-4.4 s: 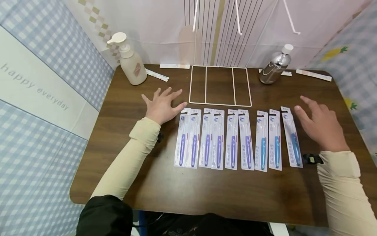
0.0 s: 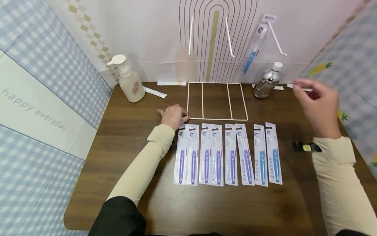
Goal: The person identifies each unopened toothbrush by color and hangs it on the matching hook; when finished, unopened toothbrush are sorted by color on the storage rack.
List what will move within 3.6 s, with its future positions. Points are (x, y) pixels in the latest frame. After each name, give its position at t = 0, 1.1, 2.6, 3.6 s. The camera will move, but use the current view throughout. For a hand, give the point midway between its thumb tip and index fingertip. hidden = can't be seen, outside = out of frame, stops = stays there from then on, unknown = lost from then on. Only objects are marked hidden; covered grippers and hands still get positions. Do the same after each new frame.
packaged blue toothbrush: (273, 153) (274, 153) (278, 83) (262, 61)
right hand: (294, 87) (274, 133) (288, 66) (270, 45)

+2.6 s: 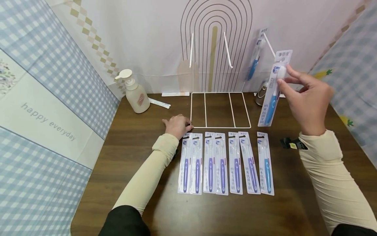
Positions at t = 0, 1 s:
packaged blue toothbrush: (274, 90) (259, 70)
right hand: (284, 73) (267, 54)

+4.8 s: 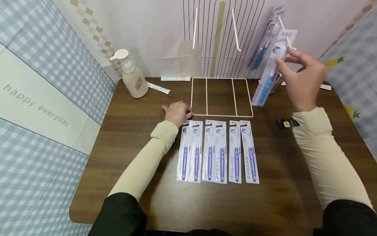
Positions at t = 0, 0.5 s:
packaged blue toothbrush: (273, 69) (269, 50)
right hand: (284, 53) (277, 34)

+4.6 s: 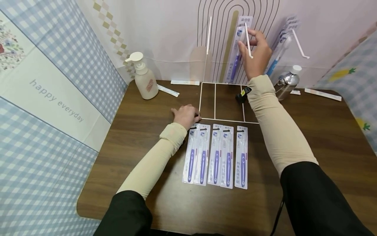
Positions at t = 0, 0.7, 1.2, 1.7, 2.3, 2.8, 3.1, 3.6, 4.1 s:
packaged purple toothbrush: (239, 52) (239, 45) stops
packaged purple toothbrush: (242, 157) (242, 157) (242, 157) (242, 156) (244, 156) (254, 116) (258, 89) (252, 90) (240, 73)
right hand: (244, 34) (256, 58) (251, 116) (246, 137) (247, 136) (260, 100) (267, 73) (260, 71) (248, 56)

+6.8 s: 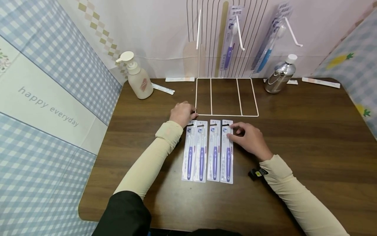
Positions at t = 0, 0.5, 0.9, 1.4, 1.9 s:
packaged purple toothbrush: (227, 151) (241, 115) (245, 84) (235, 75) (232, 50)
right hand: (230, 131) (246, 100) (252, 67) (242, 55) (238, 34)

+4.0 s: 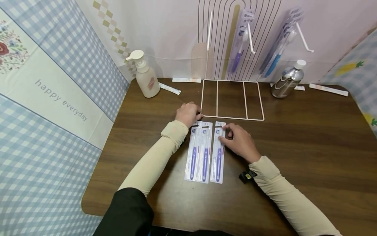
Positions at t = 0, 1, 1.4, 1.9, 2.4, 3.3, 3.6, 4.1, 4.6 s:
packaged purple toothbrush: (218, 152) (252, 85) (247, 84) (242, 58) (241, 52) stops
packaged purple toothbrush: (204, 153) (204, 153) (204, 153) (204, 153) (204, 153) (204, 153) (204, 153) (204, 152) (220, 137)
right hand: (222, 133) (259, 67) (253, 65) (249, 42) (250, 43) (212, 126) (210, 132) (210, 132) (226, 118)

